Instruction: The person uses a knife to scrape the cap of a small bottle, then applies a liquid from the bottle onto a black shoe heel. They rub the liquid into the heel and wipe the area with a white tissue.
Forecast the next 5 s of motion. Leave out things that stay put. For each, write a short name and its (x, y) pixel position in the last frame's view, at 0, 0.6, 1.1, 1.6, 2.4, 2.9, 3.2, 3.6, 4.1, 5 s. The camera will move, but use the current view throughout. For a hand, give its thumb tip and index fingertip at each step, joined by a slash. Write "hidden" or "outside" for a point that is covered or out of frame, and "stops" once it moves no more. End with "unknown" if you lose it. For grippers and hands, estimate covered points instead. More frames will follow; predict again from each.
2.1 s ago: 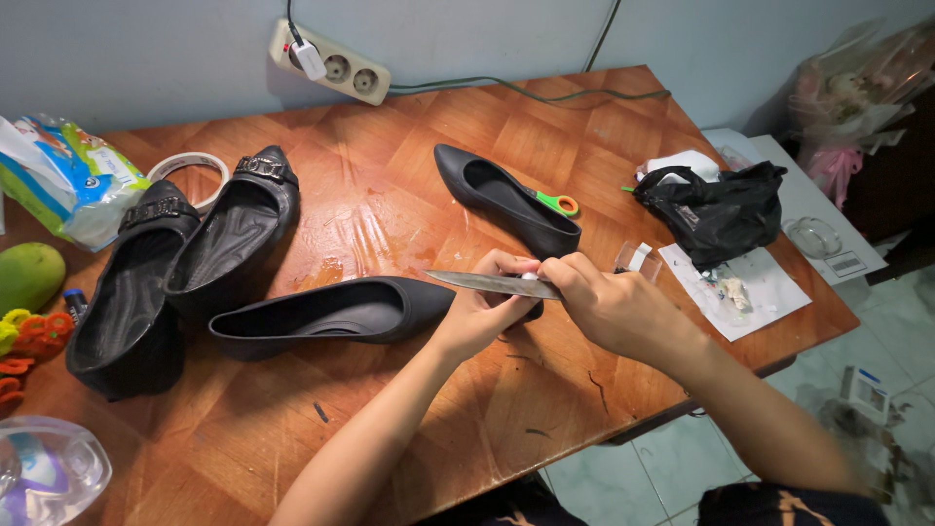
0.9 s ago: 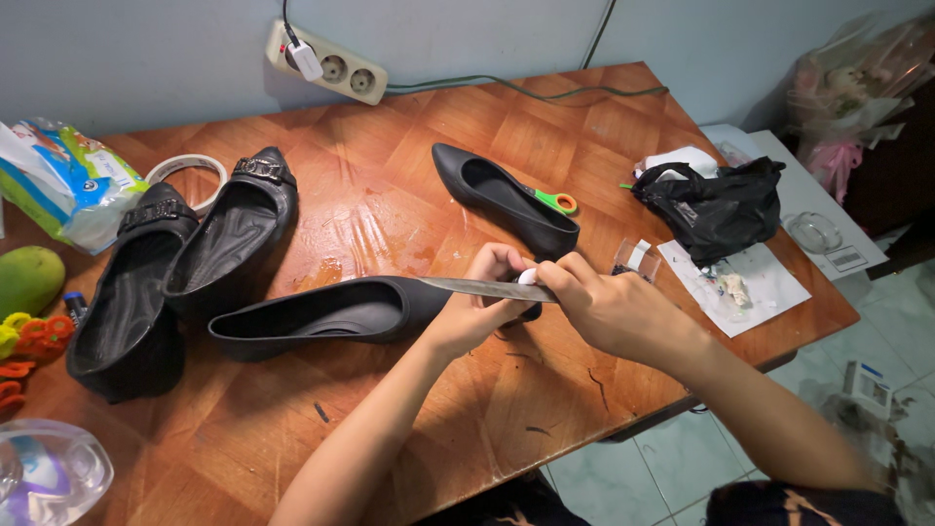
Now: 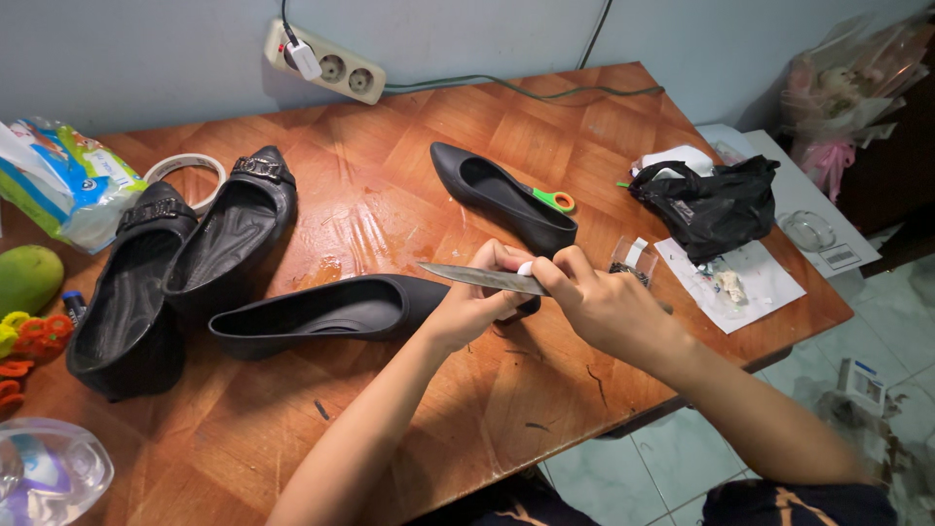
knife with wooden handle: (538, 286) (538, 281) (537, 280) (536, 276) (566, 245) (578, 232) (622, 212) (692, 215) (723, 225) (613, 223)
small black bottle with white cap: (508, 298) (510, 294) (511, 295) (513, 293) (517, 289) (525, 291) (538, 284) (559, 281) (559, 282) (562, 290)
left hand: (527, 290)/(519, 273) (533, 284)/(517, 272) (535, 285)/(521, 271) (537, 282)/(523, 268) (532, 273)/(525, 258) (545, 275)/(535, 260) (560, 262)/(550, 250) (568, 252)/(564, 242) (565, 249)/(565, 245) (564, 279)/(566, 261)
right hand: (562, 289)/(541, 261) (562, 284)/(540, 258) (563, 282)/(544, 256) (558, 282)/(540, 254) (567, 266)/(547, 250) (562, 268)/(564, 256) (594, 236)/(584, 240) (661, 241)/(657, 243) (697, 247)/(704, 246) (574, 268)/(581, 262)

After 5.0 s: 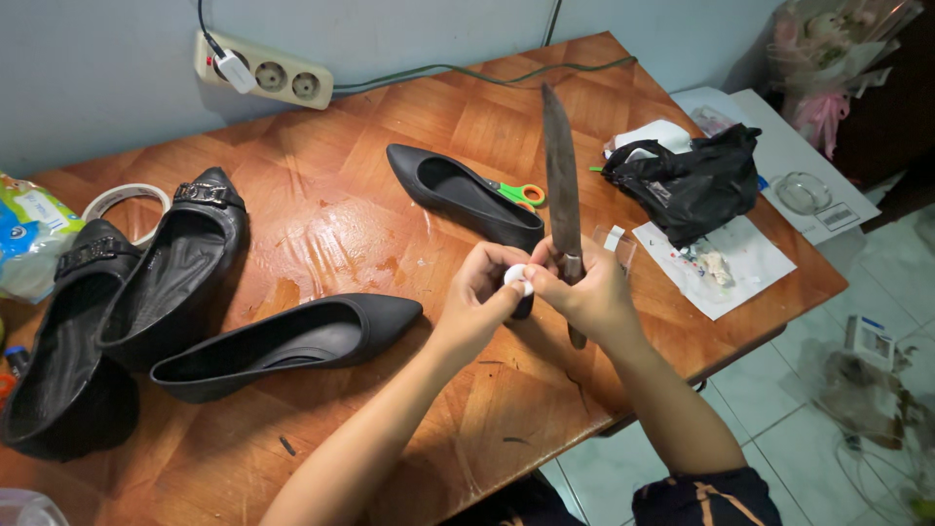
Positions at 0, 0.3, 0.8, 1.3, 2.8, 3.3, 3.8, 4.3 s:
knife with wooden handle: (565, 222) (566, 224) (566, 236) (576, 230) (508, 198) (529, 209) (506, 239) (536, 214)
small black bottle with white cap: (519, 297) (517, 301) (524, 303) (524, 303) (465, 279) (473, 285) stops
left hand: (520, 285)/(521, 265) (520, 295)/(521, 273) (533, 298)/(515, 268) (538, 308)/(515, 271) (457, 240)/(451, 219) (475, 257)/(489, 243) (499, 290)/(494, 251) (504, 282)/(486, 261)
right hand: (528, 273)/(536, 266) (528, 279)/(537, 274) (535, 292)/(543, 278) (542, 291)/(548, 296) (491, 230)/(480, 239) (516, 235)/(503, 220) (482, 286)/(488, 241) (492, 260)/(491, 249)

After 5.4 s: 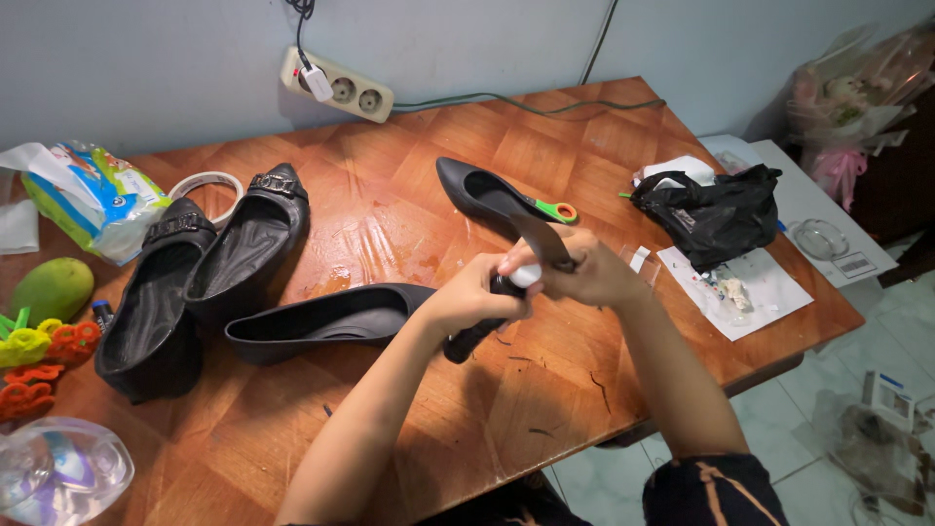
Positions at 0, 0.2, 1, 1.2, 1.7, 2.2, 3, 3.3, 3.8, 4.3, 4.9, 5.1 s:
knife with wooden handle: (549, 245) (551, 213) (586, 164) (585, 167) (584, 174) (582, 184) stops
small black bottle with white cap: (486, 317) (485, 302) (487, 273) (493, 264) (476, 237) (470, 242) (445, 292) (446, 282) (420, 245) (374, 291) (384, 279) (396, 259)
left hand: (525, 312)/(526, 297) (515, 261)/(525, 255) (490, 238)/(502, 224) (501, 232)/(503, 209) (508, 227)/(477, 208) (504, 234)/(470, 214) (495, 270)/(495, 259) (500, 255)/(496, 235) (471, 236)/(430, 211) (435, 270)/(413, 275) (439, 262)/(419, 229) (436, 243)/(409, 215)
right hand: (526, 277)/(510, 262) (535, 259)/(525, 231) (580, 172)/(593, 163) (581, 174)/(593, 167) (546, 147)/(535, 151) (471, 200)/(499, 206) (485, 262)/(482, 237) (493, 242)/(479, 209) (432, 193)/(464, 208) (409, 248)/(420, 232) (416, 248)/(398, 199) (410, 225)/(400, 195)

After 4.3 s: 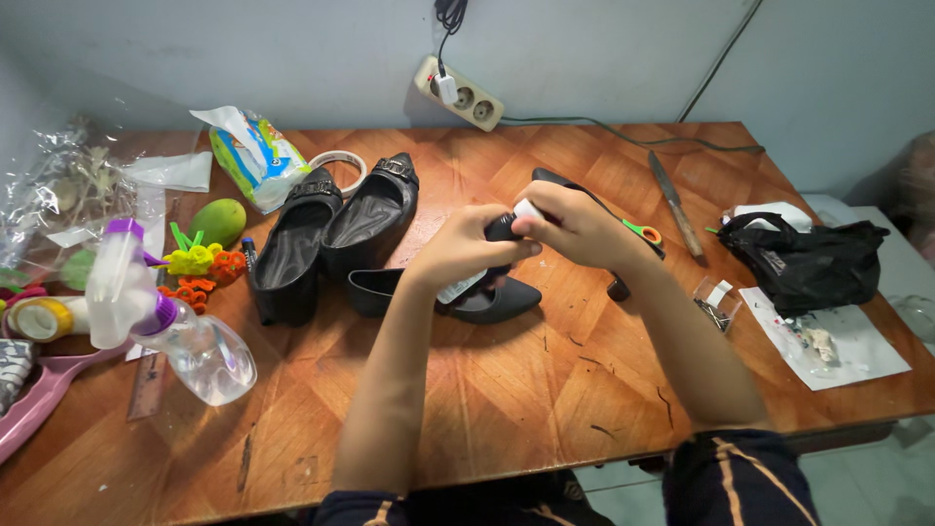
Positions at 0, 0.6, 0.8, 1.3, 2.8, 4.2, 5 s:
small black bottle with white cap: (479, 259) (491, 249) (504, 234) (510, 232) (515, 242) stops
left hand: (537, 248)/(515, 250) (541, 243)/(526, 213) (539, 227)/(519, 200) (543, 221)/(507, 208) (548, 238)/(528, 225) (544, 238)/(521, 231) (549, 243)/(533, 232)
right hand: (515, 227)/(525, 217) (526, 226)/(519, 182) (525, 205)/(522, 178) (516, 193)/(540, 198) (533, 207)/(551, 214) (530, 212)/(550, 214) (537, 214)/(555, 222)

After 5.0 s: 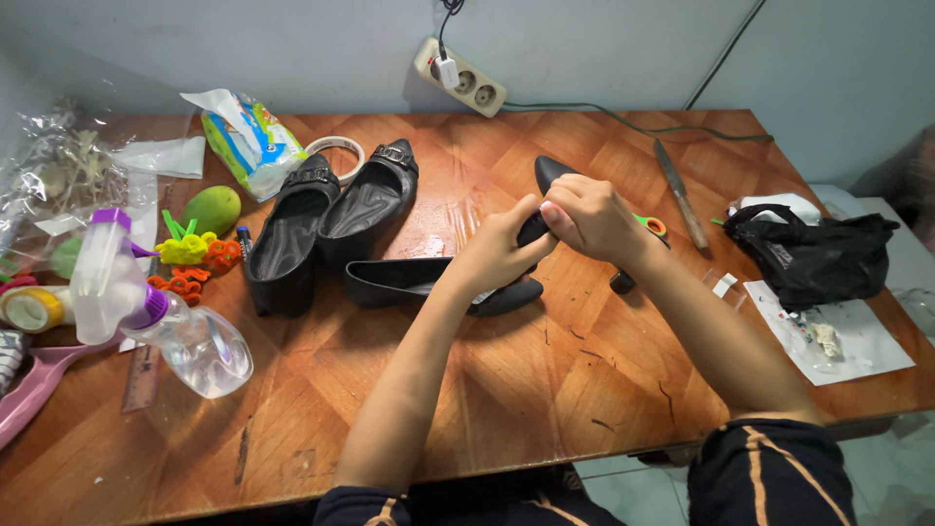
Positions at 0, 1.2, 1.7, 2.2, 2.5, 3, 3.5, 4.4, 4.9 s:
small black bottle with white cap: (517, 240) (518, 226) (517, 241) (502, 237) (510, 226) (498, 228) (504, 237) (504, 239) (505, 227)
left hand: (556, 236)/(539, 224) (550, 215)/(521, 195) (556, 238)/(547, 221) (553, 223)/(543, 210) (538, 226)/(515, 195) (527, 218)/(502, 200) (539, 238)/(525, 227) (550, 216)/(534, 217) (540, 209)/(522, 196)
right hand: (544, 205)/(563, 213) (524, 180)/(556, 198) (539, 196)/(559, 203) (562, 156)/(538, 188) (521, 178)/(540, 186) (514, 183)/(540, 193) (527, 199)/(540, 206) (553, 170)/(542, 188) (534, 190)/(520, 168)

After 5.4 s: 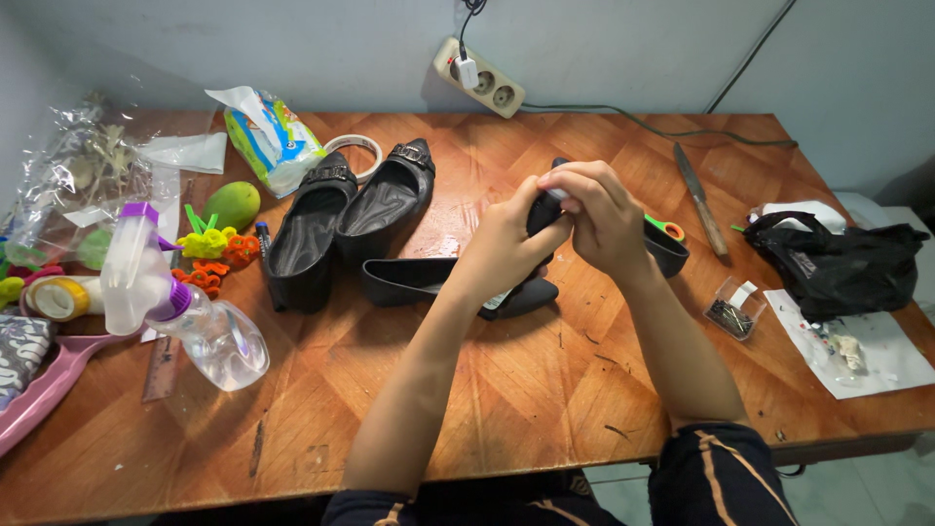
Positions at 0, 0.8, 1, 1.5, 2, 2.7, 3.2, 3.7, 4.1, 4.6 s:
small black bottle with white cap: (526, 241) (524, 223) (521, 224) (516, 232) (505, 267) (508, 245) (486, 310) (493, 280) (499, 274) (486, 287)
left hand: (571, 222)/(561, 197) (557, 207)/(530, 192) (553, 204)/(525, 188) (556, 225)/(543, 209) (553, 250)/(554, 243) (544, 240)/(528, 211) (533, 298)/(536, 289) (531, 271)/(526, 256) (525, 264)/(504, 246) (519, 280)/(519, 262)
right hand: (566, 186)/(551, 176) (549, 172)/(563, 185) (528, 178)/(564, 192) (541, 186)/(559, 194) (548, 230)/(539, 203) (515, 202)/(545, 211) (513, 268)/(528, 250) (516, 246)/(527, 234) (499, 242)/(539, 245) (505, 259)/(514, 245)

